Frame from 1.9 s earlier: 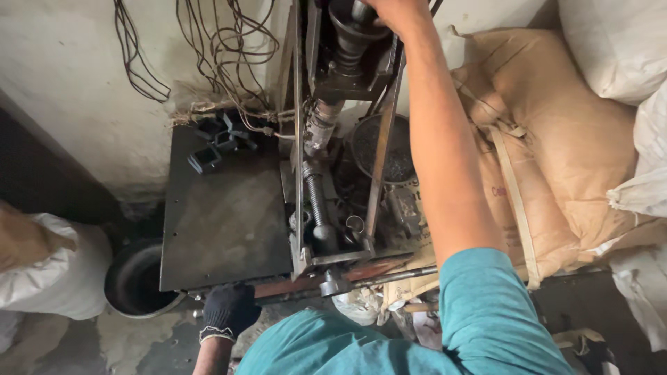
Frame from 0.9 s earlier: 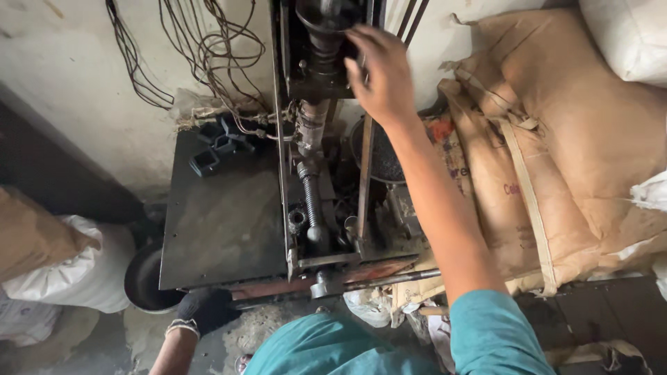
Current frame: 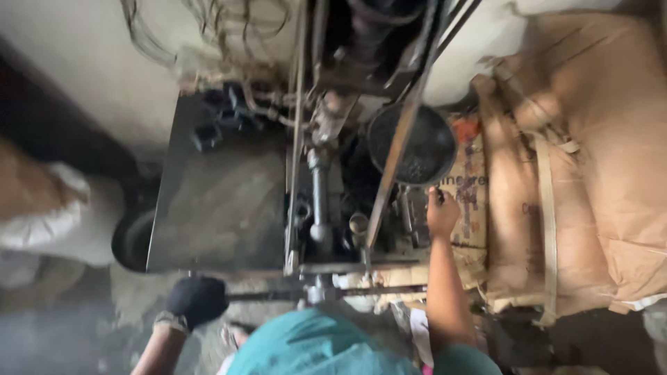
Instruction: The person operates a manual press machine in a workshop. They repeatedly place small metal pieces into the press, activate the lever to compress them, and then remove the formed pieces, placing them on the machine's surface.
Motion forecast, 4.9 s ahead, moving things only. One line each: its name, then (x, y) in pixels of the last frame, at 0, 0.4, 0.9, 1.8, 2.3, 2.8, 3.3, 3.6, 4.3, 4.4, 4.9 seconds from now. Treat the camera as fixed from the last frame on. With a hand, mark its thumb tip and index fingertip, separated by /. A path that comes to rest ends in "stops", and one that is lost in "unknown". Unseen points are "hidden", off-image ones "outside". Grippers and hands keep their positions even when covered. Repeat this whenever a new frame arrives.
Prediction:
long steel crossbar handle of the screw clamp: (318, 294) (330, 297) (332, 298) (324, 292) (327, 294) (341, 296) (348, 302) (342, 299) (346, 298) (346, 296) (357, 299)
short control lever with black knob: (439, 198) (433, 205) (435, 206) (441, 251) stops
left hand: (224, 302)/(218, 297) (218, 305)/(213, 299) (219, 310)/(213, 304) (221, 306)/(209, 303) (221, 309)/(213, 302) (222, 311)/(212, 307) (223, 305)/(212, 305) (235, 303)/(231, 292) (200, 260)/(206, 254) (200, 259)/(207, 254) (205, 259)/(213, 253)
right hand: (432, 190)/(433, 194) (431, 194)/(437, 196) (434, 195)/(441, 200) (446, 246)/(443, 237) (443, 247)/(449, 246) (454, 274)/(446, 289) (468, 271)/(459, 283) (498, 284)/(471, 294) (241, 303)/(257, 298) (264, 306)/(275, 297) (431, 286)/(413, 281)

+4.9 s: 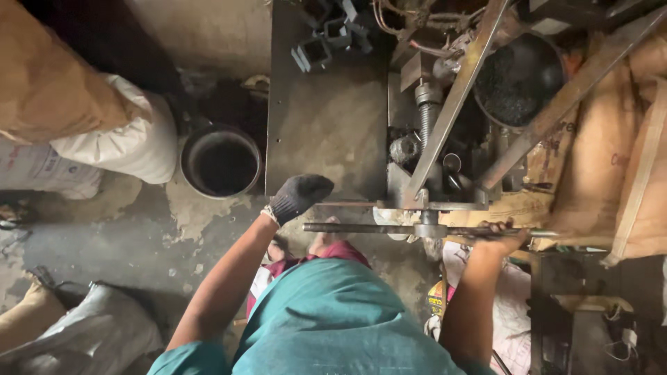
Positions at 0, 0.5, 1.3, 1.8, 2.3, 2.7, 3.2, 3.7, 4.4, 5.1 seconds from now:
steel mold block: hidden hidden hidden hidden (313, 120) (301, 128) (307, 131) (318, 138) (317, 133) (317, 128)
flat steel mold plate: hidden hidden hidden hidden hidden (317, 134) (332, 163) (431, 179) hidden hidden
left hand: (327, 192)/(330, 186) (325, 186)/(326, 177) (428, 74)/(406, 44) (416, 73)/(405, 41) (313, 139)/(292, 102) (295, 129)/(289, 110) (301, 126)/(300, 107) (328, 183)/(329, 152) (392, 99)/(399, 87) (320, 133)/(311, 105)
right hand: (534, 226)/(515, 221) (557, 248)/(565, 247) (443, 178)/(445, 174) (444, 175)/(446, 172) (389, 188)/(393, 175) (294, 154)/(337, 112) (309, 176)/(349, 140) (425, 184)/(433, 174) (455, 176)/(459, 173) (448, 179)/(451, 176)

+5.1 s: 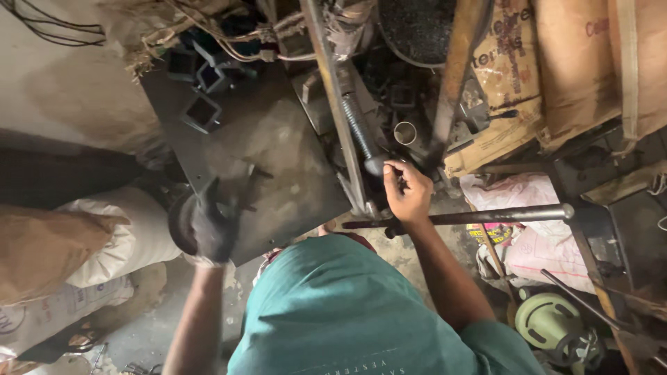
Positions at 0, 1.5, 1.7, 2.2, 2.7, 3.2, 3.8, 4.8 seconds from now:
steel mold block: (240, 185) hidden hidden (279, 195) (263, 195) (241, 212) (249, 203) (251, 203)
dark square molded piece: hidden hidden hidden hidden hidden hidden (279, 199) (297, 199)
left hand: (242, 192)/(216, 175) (296, 228)/(296, 182) (296, 225)/(297, 181) (289, 225)/(288, 191) (298, 211)/(294, 191) (246, 238)/(212, 192) (229, 196)/(221, 185) (230, 196)/(221, 185)
right hand: (385, 167)/(388, 163) (388, 168)/(390, 164) (388, 167)/(390, 162) (384, 172)/(387, 166) (385, 170)/(387, 164) (322, 218)/(318, 213) (276, 188)/(278, 192) (304, 188)/(305, 194)

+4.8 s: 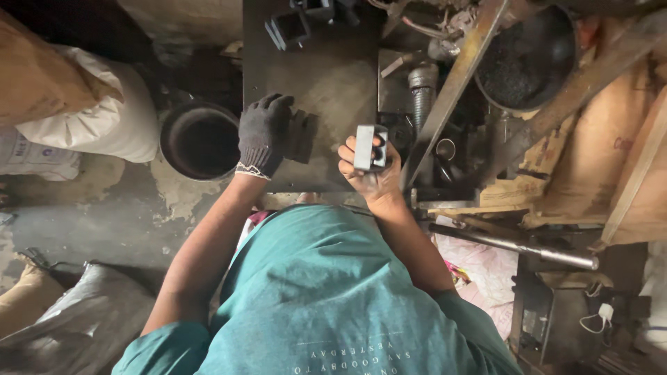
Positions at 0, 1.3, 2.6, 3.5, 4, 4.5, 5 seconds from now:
steel mold block: (298, 135) (302, 143) (273, 135) (290, 134) (312, 133) (321, 127) (389, 62)
dark square molded piece: (370, 148) outside hidden hidden hidden hidden hidden
left hand: (295, 114)/(291, 100) (292, 118)/(289, 103) (408, 87)/(408, 75) (279, 116)/(270, 108) (309, 149)/(298, 111) (326, 149)/(304, 111) (386, 83)/(365, 48)
right hand: (383, 141)/(380, 147) (297, 13)/(295, 3) (426, 234)/(429, 226) (311, 141)/(312, 134) (390, 174)/(381, 160) (432, 170)/(440, 166) (431, 168)/(436, 162)

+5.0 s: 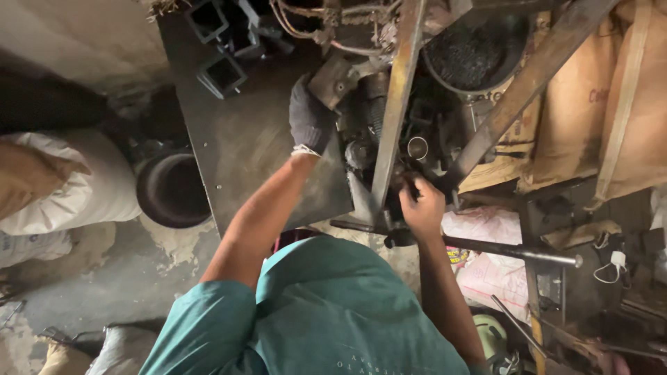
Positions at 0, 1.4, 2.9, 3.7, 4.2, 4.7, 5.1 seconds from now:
long steel crossbar handle of the screw clamp: (402, 235) (402, 235) (398, 226) (401, 205) (405, 222) (389, 203) (388, 207)
left hand: (338, 101)/(307, 73) (371, 68)/(361, 56) (260, 234)/(254, 215) (305, 228)/(298, 211) (325, 246)/(310, 247) (303, 236)/(285, 223) (303, 246)/(283, 231)
right hand: (401, 180)/(405, 173) (463, 39)/(467, 41) (431, 217)/(459, 202) (523, 176)/(513, 181) (539, 168)/(536, 170) (512, 152)/(506, 147) (488, 153)/(479, 146)

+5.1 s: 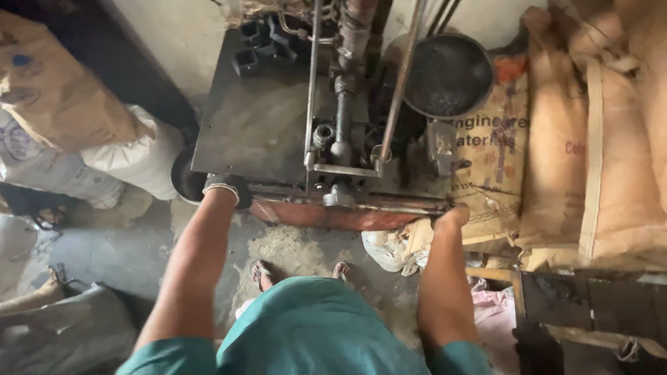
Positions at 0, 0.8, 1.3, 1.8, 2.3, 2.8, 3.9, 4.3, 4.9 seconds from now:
long steel crossbar handle of the screw clamp: (339, 199) (335, 207) (332, 211) (334, 213) stops
short control lever with black knob: (462, 165) (450, 153) (454, 131) (452, 129) (452, 128) (452, 127) (457, 126) stops
left hand: (250, 199)/(242, 184) (250, 203)/(246, 199) (261, 210)/(251, 202) (263, 210)/(251, 204) (264, 210)/(254, 205) stops
right hand: (460, 194)/(452, 186) (442, 148)/(449, 141) (449, 128)/(454, 123) (447, 127)/(452, 123) (446, 126)/(451, 124) (446, 124)/(451, 122) (449, 123)/(451, 120) stops

